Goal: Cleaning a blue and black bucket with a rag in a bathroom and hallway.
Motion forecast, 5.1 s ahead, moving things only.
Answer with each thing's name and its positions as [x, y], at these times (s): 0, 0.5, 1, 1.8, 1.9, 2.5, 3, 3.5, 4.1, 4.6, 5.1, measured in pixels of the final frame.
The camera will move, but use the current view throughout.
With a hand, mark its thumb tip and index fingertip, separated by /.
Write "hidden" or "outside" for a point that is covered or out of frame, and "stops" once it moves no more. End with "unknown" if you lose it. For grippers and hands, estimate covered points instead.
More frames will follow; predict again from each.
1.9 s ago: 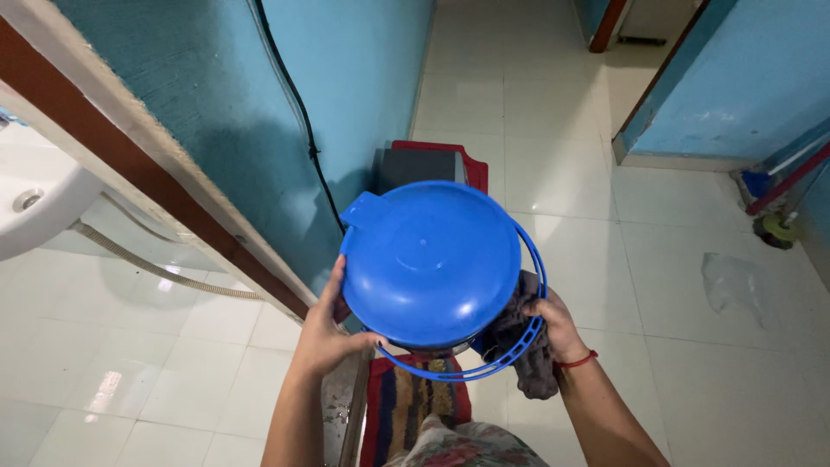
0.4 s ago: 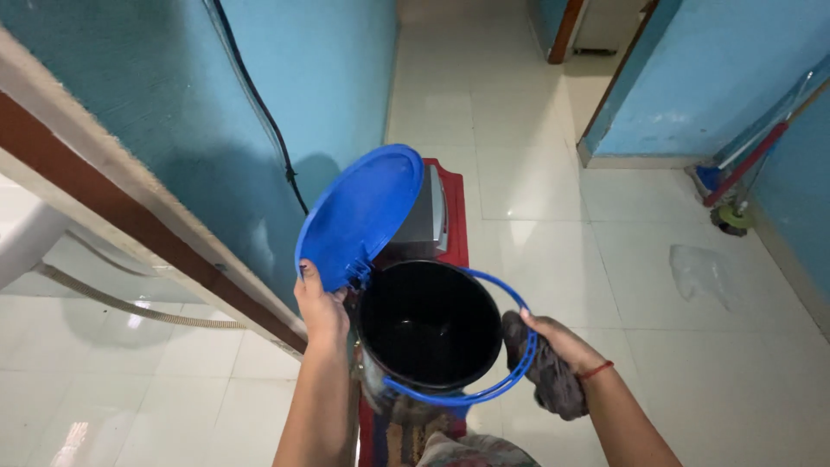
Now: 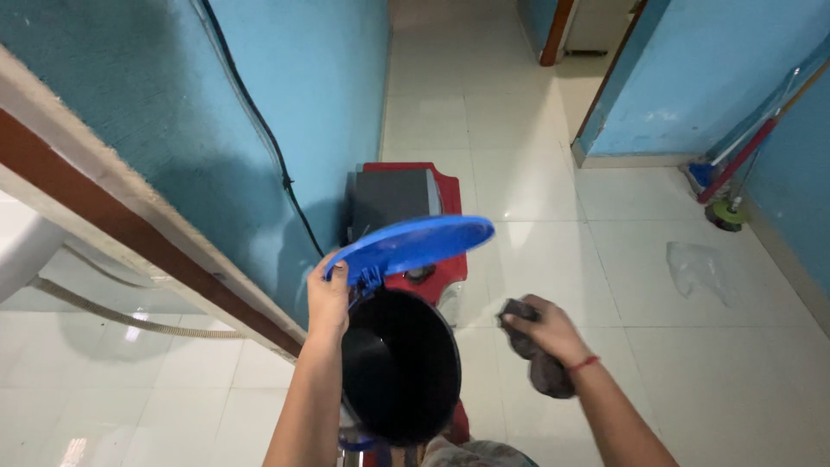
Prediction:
black pedal bucket with blue lid: [399, 344] [373, 360] [376, 391] [352, 415] [356, 410] [418, 405] [401, 365] [387, 365] [391, 346] [329, 350] [280, 363]
dark grey rag: [538, 353] [462, 397] [474, 436] [537, 424] [534, 426] [523, 402] [520, 386] [530, 380] [584, 373] [575, 365] [601, 321]
left hand: [339, 259]/[350, 253] [335, 239]/[350, 241] [358, 283]/[364, 285] [425, 319]/[416, 324] [421, 318]/[413, 324] [354, 416]/[314, 403] [431, 395]/[480, 425] [429, 368]/[447, 363] [434, 343]/[451, 352] [400, 348]/[422, 336] [373, 348]/[398, 331]
right hand: [506, 318]/[516, 318] [422, 359]/[428, 356] [429, 408]/[417, 402] [470, 386]/[490, 326] [475, 383]/[490, 330] [479, 360]/[478, 334] [483, 335]/[487, 311] [488, 327]/[486, 300] [554, 317]/[536, 294] [553, 317]/[535, 295] [627, 261]/[604, 258]

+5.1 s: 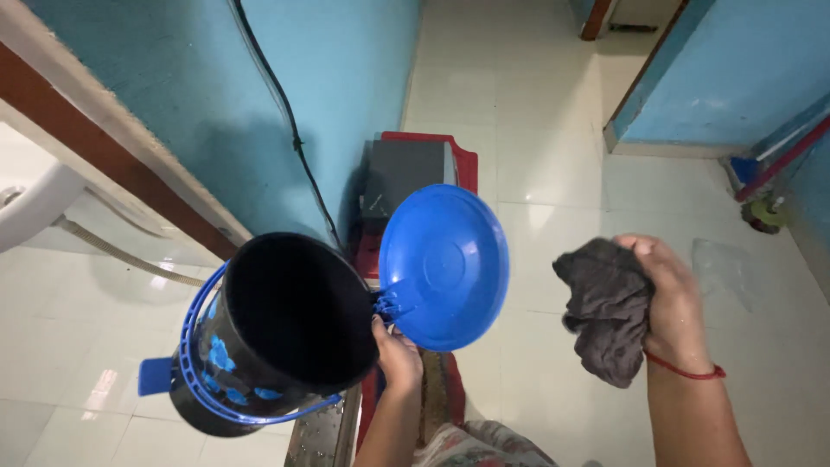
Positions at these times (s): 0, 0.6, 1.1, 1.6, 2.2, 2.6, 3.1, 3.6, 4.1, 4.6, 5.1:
black pedal bucket with blue lid: [285, 324] [249, 343] [223, 329] [223, 317] [216, 311] [195, 335] [190, 342] [177, 334] [154, 342] [162, 354] [174, 351]
dark grey rag: [607, 309] [436, 298] [411, 287] [394, 322] [389, 305] [401, 316] [354, 312] [346, 279] [383, 275] [415, 334] [350, 302]
left hand: [376, 318]/[402, 303] [347, 340]/[375, 322] [335, 325]/[361, 304] [329, 330]/[351, 310] [324, 320]/[346, 306] [297, 328]/[321, 318] [296, 331]/[320, 318] [294, 331]/[306, 320] [272, 342]/[283, 324] [274, 350]/[287, 332] [279, 345]/[303, 333]
right hand: [642, 248]/[617, 244] [388, 332]/[388, 286] [373, 299]/[375, 258] [384, 351]/[351, 326] [359, 335]/[346, 305] [391, 356]/[366, 340] [350, 334]/[314, 310] [332, 299]/[302, 286] [360, 275]/[358, 254] [396, 323]/[393, 322] [391, 274]/[375, 240]

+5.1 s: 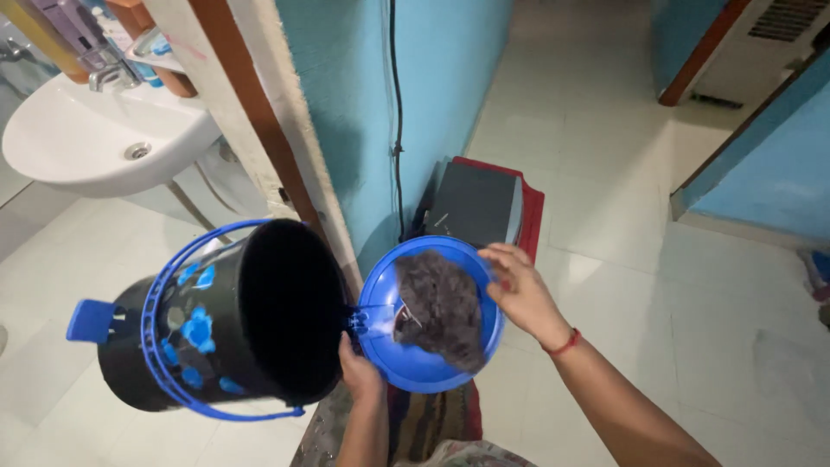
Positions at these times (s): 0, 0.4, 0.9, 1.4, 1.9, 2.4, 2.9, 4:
black pedal bucket with blue lid: [252, 318] [256, 319] [281, 298] [284, 291] [257, 308] [268, 309] [250, 321] [238, 327]
dark grey rag: [438, 309] [437, 288] [403, 346] [408, 350] [459, 385] [399, 310] [430, 320] [416, 294]
left hand: [343, 336]/[363, 331] [354, 338]/[374, 327] [364, 328]/[382, 319] [365, 320]/[390, 316] [341, 327]/[354, 334] [351, 342]/[366, 338] [333, 341]/[351, 347] [327, 350]/[345, 339]
right hand: [484, 290]/[473, 255] [416, 314]/[434, 272] [422, 381]/[399, 356] [429, 382]/[404, 372] [493, 381]/[479, 384] [402, 347]/[390, 309] [454, 356]/[434, 321] [424, 315]/[419, 293]

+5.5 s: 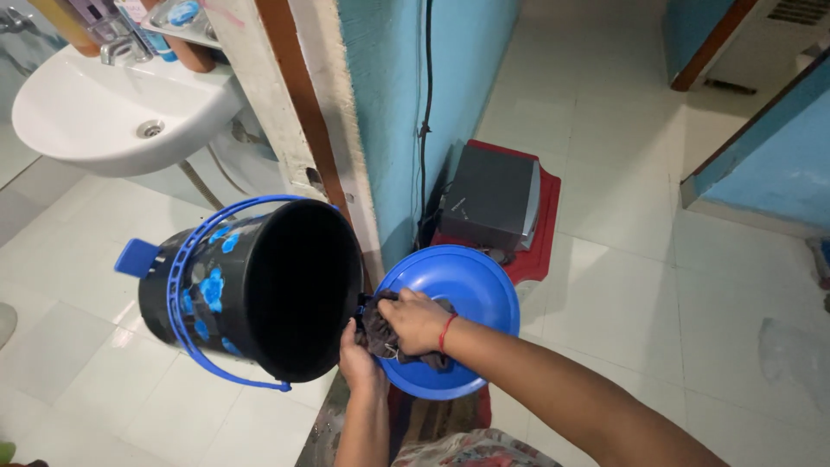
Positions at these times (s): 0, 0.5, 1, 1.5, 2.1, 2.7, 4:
black pedal bucket with blue lid: [272, 291] [280, 286] [282, 282] [271, 285] [288, 275] [244, 310] [296, 294]
dark grey rag: [396, 331] [406, 345] [402, 353] [427, 320] [426, 291] [478, 341] [437, 344]
left hand: [348, 321]/[363, 316] [352, 320]/[368, 319] [354, 320]/[370, 319] [347, 319]/[361, 318] [359, 319]/[364, 322] [333, 321]/[354, 309] [366, 321]/[376, 334]
right hand: [401, 341]/[387, 317] [419, 366]/[392, 341] [404, 360]/[384, 338] [435, 340]/[423, 318] [433, 314]/[419, 284] [475, 360]/[484, 351] [435, 371]/[401, 355]

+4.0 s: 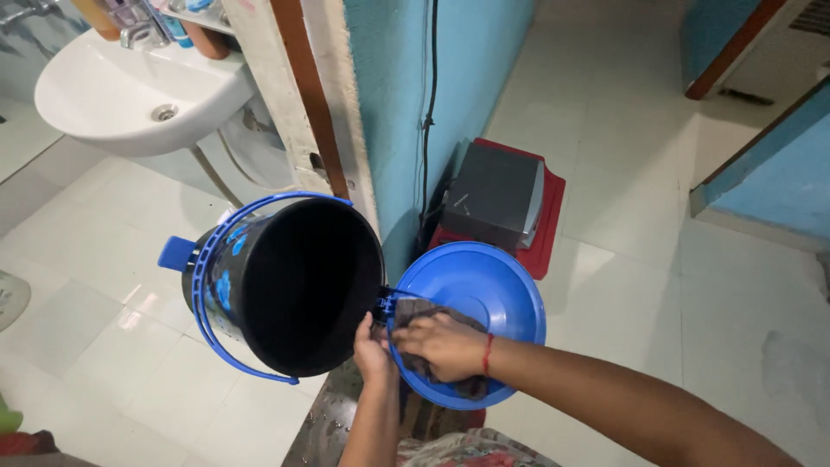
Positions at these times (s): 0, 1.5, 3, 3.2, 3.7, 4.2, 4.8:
black pedal bucket with blue lid: [298, 285] [285, 266] [276, 292] [271, 297] [258, 296] [262, 291] [288, 275]
dark grey rag: [434, 340] [529, 313] [452, 274] [476, 285] [464, 327] [405, 331] [399, 323]
left hand: [366, 315]/[375, 328] [356, 307]/[361, 308] [349, 331]/[362, 327] [344, 330]/[353, 324] [339, 329]/[345, 330] [337, 330]/[354, 325] [358, 318]/[359, 319]
right hand: [432, 366]/[399, 349] [497, 353]/[496, 347] [422, 286]/[423, 281] [440, 289]/[444, 280] [447, 295]/[438, 269] [432, 325]/[419, 294] [403, 356]/[388, 325]

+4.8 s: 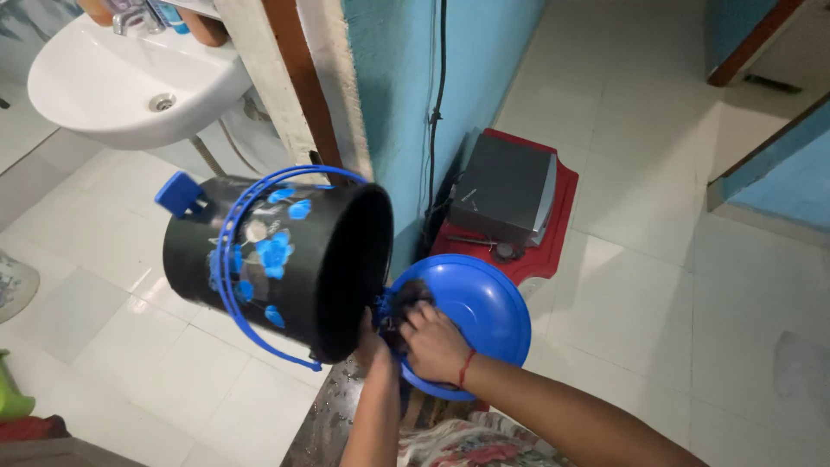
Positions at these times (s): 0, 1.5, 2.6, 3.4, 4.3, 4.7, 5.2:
black pedal bucket with blue lid: [298, 266] [283, 281] [289, 282] [293, 280] [288, 289] stops
dark grey rag: [410, 318] [408, 335] [416, 345] [413, 341] [402, 350] [398, 360] [423, 364]
left hand: [368, 310]/[369, 311] [355, 315]/[368, 315] [357, 319]/[367, 330] [356, 322]/[365, 319] [353, 323]/[363, 329] [350, 329]/[365, 326] [354, 322]/[360, 328]
right hand: [413, 352]/[399, 320] [418, 358]/[397, 334] [430, 360]/[400, 333] [423, 354]/[397, 322] [406, 361]/[382, 335] [387, 367]/[368, 334] [422, 355]/[408, 325]

